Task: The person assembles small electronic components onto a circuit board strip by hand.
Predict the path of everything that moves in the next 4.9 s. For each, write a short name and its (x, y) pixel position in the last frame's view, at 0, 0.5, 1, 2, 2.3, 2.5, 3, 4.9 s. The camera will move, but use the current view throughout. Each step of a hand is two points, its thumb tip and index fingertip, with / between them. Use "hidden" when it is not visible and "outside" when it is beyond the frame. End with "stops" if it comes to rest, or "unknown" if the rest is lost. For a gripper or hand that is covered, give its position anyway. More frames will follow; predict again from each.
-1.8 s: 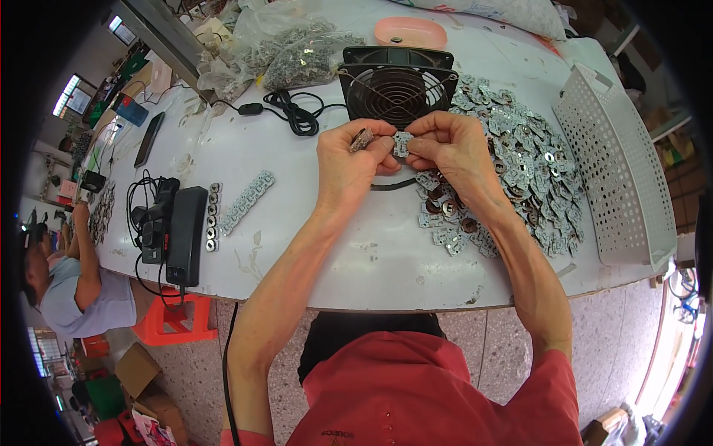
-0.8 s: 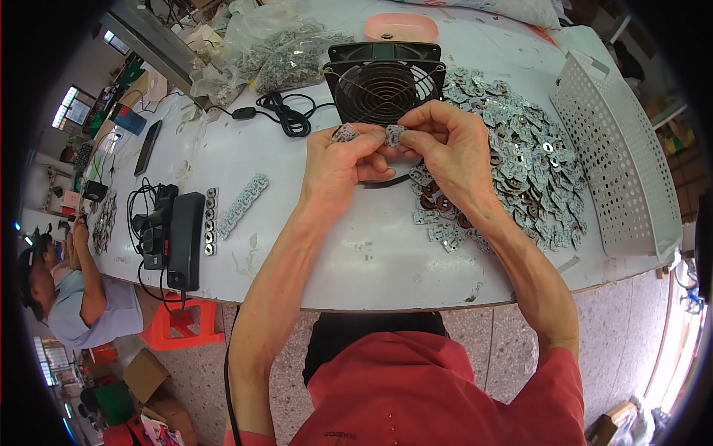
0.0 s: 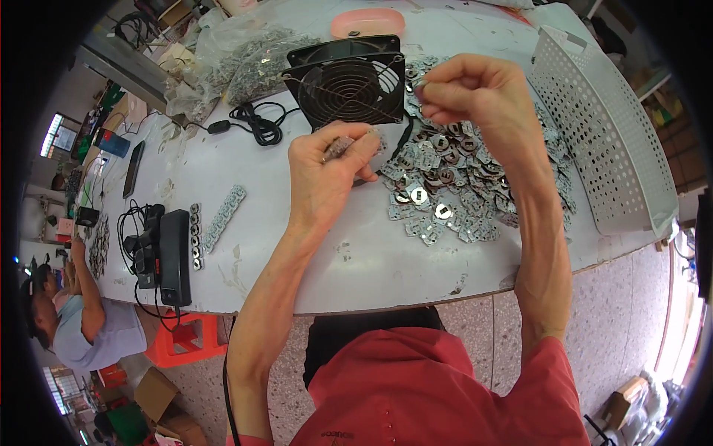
short grey circuit board strip: (339, 147) (319, 138) (346, 143) (337, 148) (339, 146) (343, 146) (341, 141) (338, 138)
round metal component: (421, 89) (389, 108) (371, 131) hidden hidden hidden hidden hidden
left hand: (384, 145)/(384, 135) (363, 125)/(363, 116) (328, 117)/(341, 126) (350, 135)/(349, 138) (348, 132)/(350, 135) (344, 127)/(352, 132) (335, 129)/(343, 123) (345, 135)/(348, 127)
right hand: (426, 90)/(423, 91) (401, 102)/(396, 100) (378, 126)/(376, 124) (368, 145)/(364, 140) (368, 142)/(365, 136) (367, 139)/(365, 136) (367, 131)/(362, 130) (366, 136)/(362, 128)

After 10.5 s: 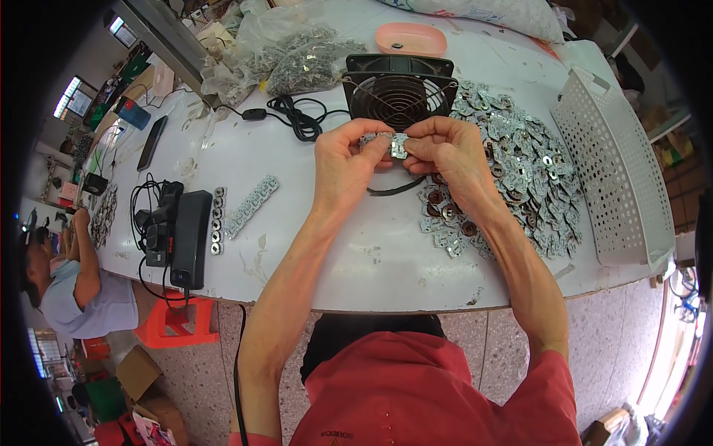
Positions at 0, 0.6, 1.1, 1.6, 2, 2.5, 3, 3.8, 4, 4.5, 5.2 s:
short grey circuit board strip: (382, 140) (386, 145) (382, 147) (379, 146) (377, 144) (383, 147) (380, 149) (385, 155) (384, 158) (384, 157) (377, 166)
left hand: (386, 138)/(392, 134) (389, 146)/(393, 138) (391, 154)/(389, 138) (391, 153)/(385, 137) (385, 144)/(384, 137) (386, 142)/(390, 140) (386, 148)/(387, 142) (380, 144)/(391, 143) (384, 148)/(392, 143) (382, 144)/(390, 142) (377, 149)/(387, 145)

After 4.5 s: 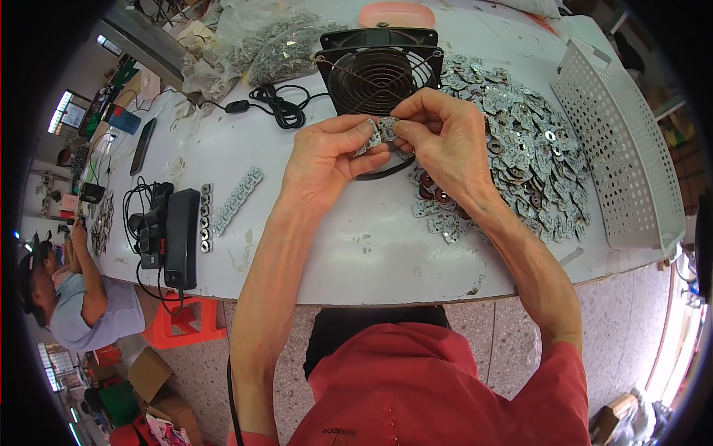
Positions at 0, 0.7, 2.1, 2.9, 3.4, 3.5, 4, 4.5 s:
short grey circuit board strip: (371, 137) (364, 147) (363, 141) (363, 125) (373, 137) (372, 138) (383, 135) (378, 129)
left hand: (368, 123)/(377, 122) (363, 129)/(374, 125) (379, 132)/(383, 127) (368, 133)/(377, 103) (376, 148)/(380, 120) (375, 147)/(378, 122) (376, 131)/(382, 118) (371, 127)/(377, 114)

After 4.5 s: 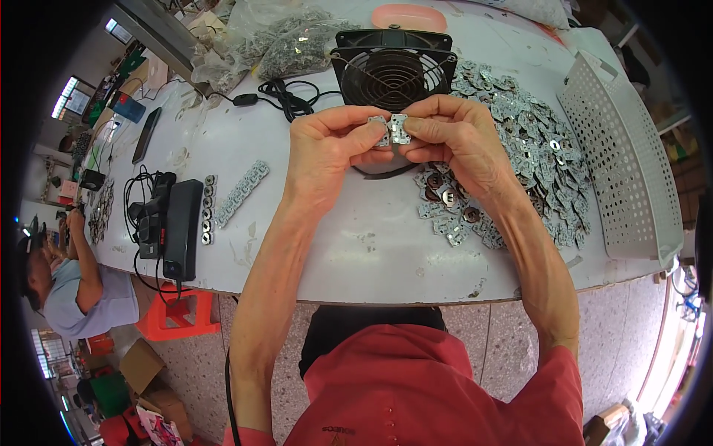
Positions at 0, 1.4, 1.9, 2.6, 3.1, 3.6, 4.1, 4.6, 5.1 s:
short grey circuit board strip: (388, 129) (393, 128) (384, 131) (378, 127) (382, 126) (392, 127) (391, 152) (384, 129) (394, 142)
left hand: (380, 127)/(387, 115) (388, 130)/(393, 119) (381, 129)/(387, 121) (373, 122)/(379, 116) (378, 124)/(382, 116) (390, 127)/(391, 124) (401, 129)/(400, 132) (386, 137)/(393, 112) (391, 147)/(397, 121)
right hand: (411, 124)/(403, 121) (411, 125)/(407, 121) (405, 127)/(401, 124) (398, 125)/(396, 121) (405, 124)/(402, 121) (412, 124)/(410, 121) (444, 110)/(440, 114) (428, 115)/(425, 115) (407, 133)/(406, 131)

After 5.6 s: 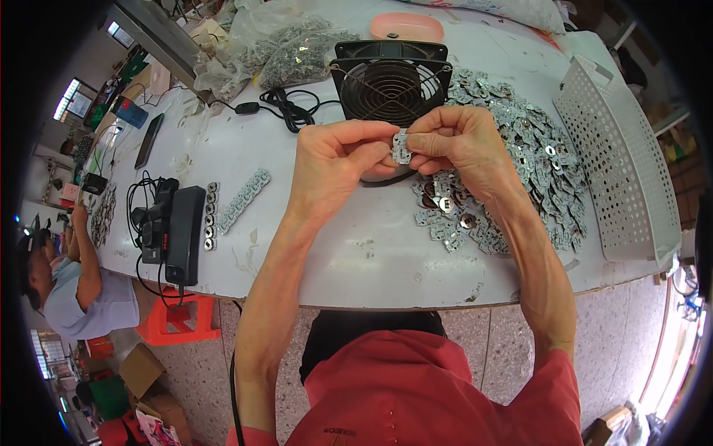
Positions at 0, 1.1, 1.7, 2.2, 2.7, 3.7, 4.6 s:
long grey circuit board strip: (244, 200) (244, 200) (244, 200) (244, 200) (244, 200) (299, 162) (362, 170)
round metal component: hidden hidden hidden hidden (452, 92) (397, 139) (393, 158)
left hand: (387, 146)/(396, 128) (379, 139)/(384, 133) (379, 139)/(382, 134) (375, 140)/(382, 137) (406, 148)/(405, 138) (295, 175)/(295, 153) (351, 182)/(366, 159)
right hand: (409, 138)/(409, 137) (403, 141)/(402, 136) (402, 141)/(401, 137) (403, 139)/(400, 136) (453, 96)/(449, 97) (404, 135)/(400, 129) (398, 159)/(392, 154)

